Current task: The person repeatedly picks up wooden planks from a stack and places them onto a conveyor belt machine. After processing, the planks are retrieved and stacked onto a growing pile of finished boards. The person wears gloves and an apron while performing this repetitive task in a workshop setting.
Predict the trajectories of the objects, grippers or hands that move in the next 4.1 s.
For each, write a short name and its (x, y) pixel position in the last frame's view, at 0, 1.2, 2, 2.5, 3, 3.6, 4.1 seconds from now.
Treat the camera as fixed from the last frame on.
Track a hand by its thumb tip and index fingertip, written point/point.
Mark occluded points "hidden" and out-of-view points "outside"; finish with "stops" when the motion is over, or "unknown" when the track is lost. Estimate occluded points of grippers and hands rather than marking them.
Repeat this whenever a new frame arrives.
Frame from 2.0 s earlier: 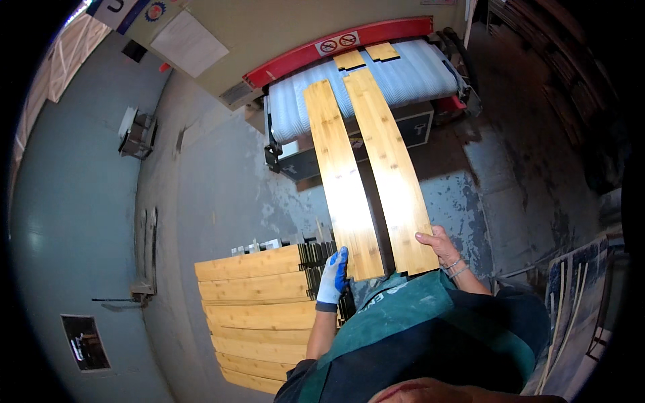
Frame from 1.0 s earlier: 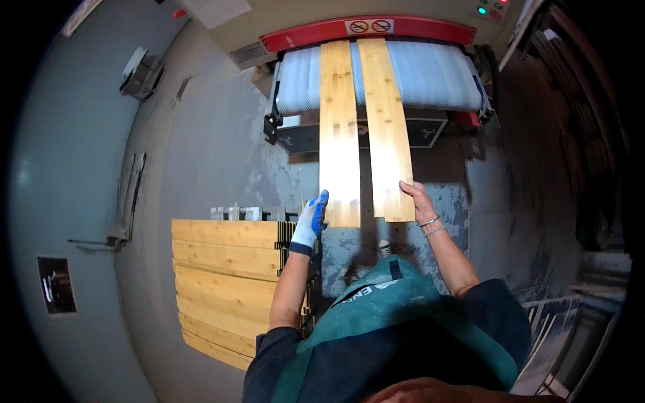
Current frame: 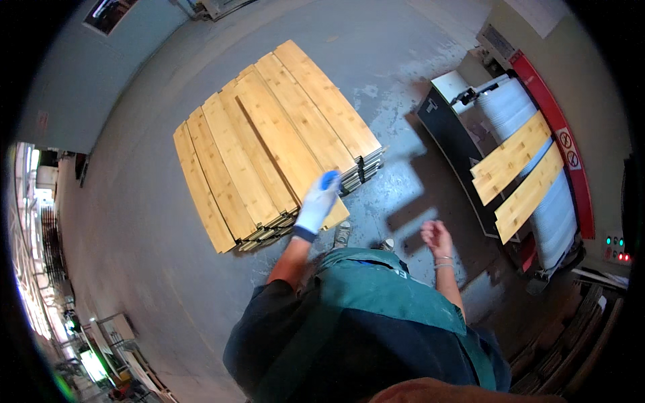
light bamboo plank: (284, 144) (345, 169) (488, 240) (505, 246) (514, 271) (523, 256) (532, 241)
light bamboo plank: hidden (352, 167) (475, 229) (485, 221) (491, 216) (500, 209) (507, 198)
left hand: (340, 180)/(341, 176) (328, 176)/(350, 173) (445, 236)/(448, 243) (454, 245)/(446, 253) (448, 237)/(436, 243) (468, 225)/(453, 230) (481, 213)/(475, 221)
right hand: (437, 221)/(429, 223) (388, 243)/(394, 238) (431, 287)/(433, 282) (454, 282)/(452, 274) (458, 303)/(457, 293) (477, 286)/(475, 277) (494, 275)/(491, 266)

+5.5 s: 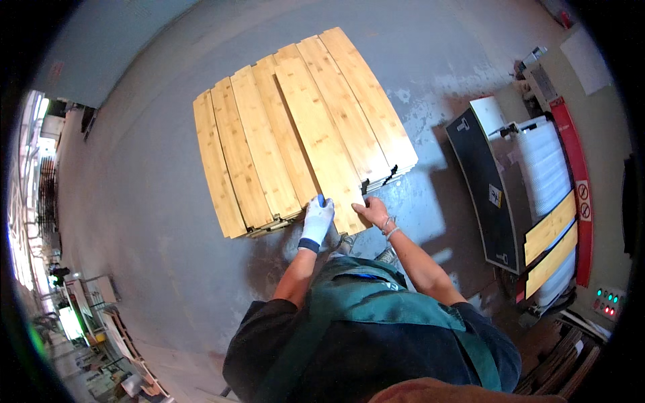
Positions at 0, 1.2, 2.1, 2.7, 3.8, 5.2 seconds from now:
light bamboo plank: (319, 141) (451, 188) (503, 250) (519, 273) (528, 242) (566, 211)
light bamboo plank: hidden (422, 175) (475, 224) (488, 199) (513, 197) (555, 176)
light bamboo plank: hidden (326, 137) (326, 137) (326, 137) (326, 137) (348, 166)
left hand: (332, 203)/(328, 202) (421, 183)/(435, 186) (444, 253)/(443, 258) (463, 227)/(453, 233) (492, 207)/(488, 217) (330, 172)/(347, 172)
right hand: (355, 205)/(365, 207) (421, 281)/(429, 280) (440, 285)/(440, 278) (460, 304)/(460, 296) (499, 277)/(497, 267) (399, 236)/(405, 231)

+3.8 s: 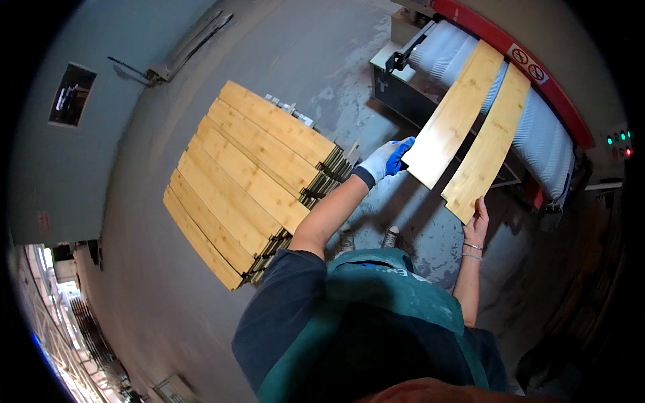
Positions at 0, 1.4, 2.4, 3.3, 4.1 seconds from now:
light bamboo plank: (492, 144) (514, 85) stops
light bamboo plank: (456, 113) (482, 62) stops
light bamboo plank: (247, 178) (276, 190) (468, 201) (505, 200) (519, 207)
light bamboo plank: hidden (274, 195) (462, 196) (470, 175) (484, 174)
left hand: (414, 140)/(420, 151) (275, 201)/(289, 192) (439, 186)/(449, 197) (414, 215)/(422, 209) (430, 216)/(426, 225)
right hand: (482, 198)/(474, 189) (340, 222)/(349, 214) (416, 271)/(422, 265) (463, 257)/(461, 249) (477, 263)/(473, 256)

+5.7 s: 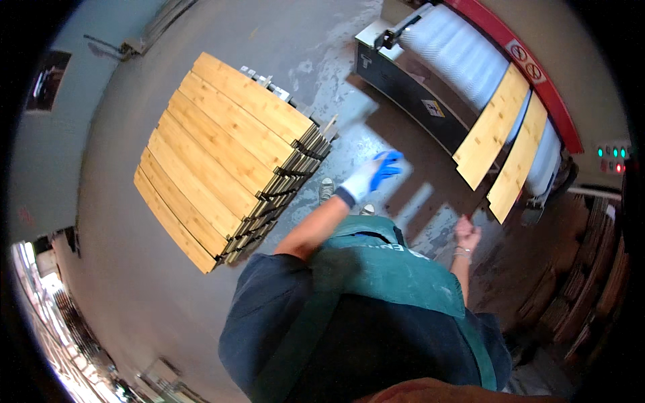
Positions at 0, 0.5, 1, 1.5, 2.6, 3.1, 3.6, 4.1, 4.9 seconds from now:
light bamboo plank: (253, 96) (253, 96) (248, 93) (299, 119) (438, 154) (464, 176) (465, 149) (471, 136) (502, 133)
light bamboo plank: hidden hidden (269, 95) (316, 127) (403, 132) (397, 117) (407, 109) (432, 106) (469, 104)
left hand: (381, 152)/(390, 154) (308, 146)/(306, 145) (299, 154)/(312, 153) (295, 137)/(312, 129) (382, 183)/(378, 185) (358, 166)/(359, 166) (379, 144)/(370, 159) (400, 127)/(403, 138) (317, 151)/(316, 151)
right hand: (474, 217)/(464, 208) (307, 118)/(314, 120) (302, 118)/(312, 119) (351, 183)/(365, 179) (412, 217)/(408, 209) (420, 241)/(420, 230) (431, 207)/(427, 200) (456, 196)/(451, 187) (450, 179)/(439, 174)

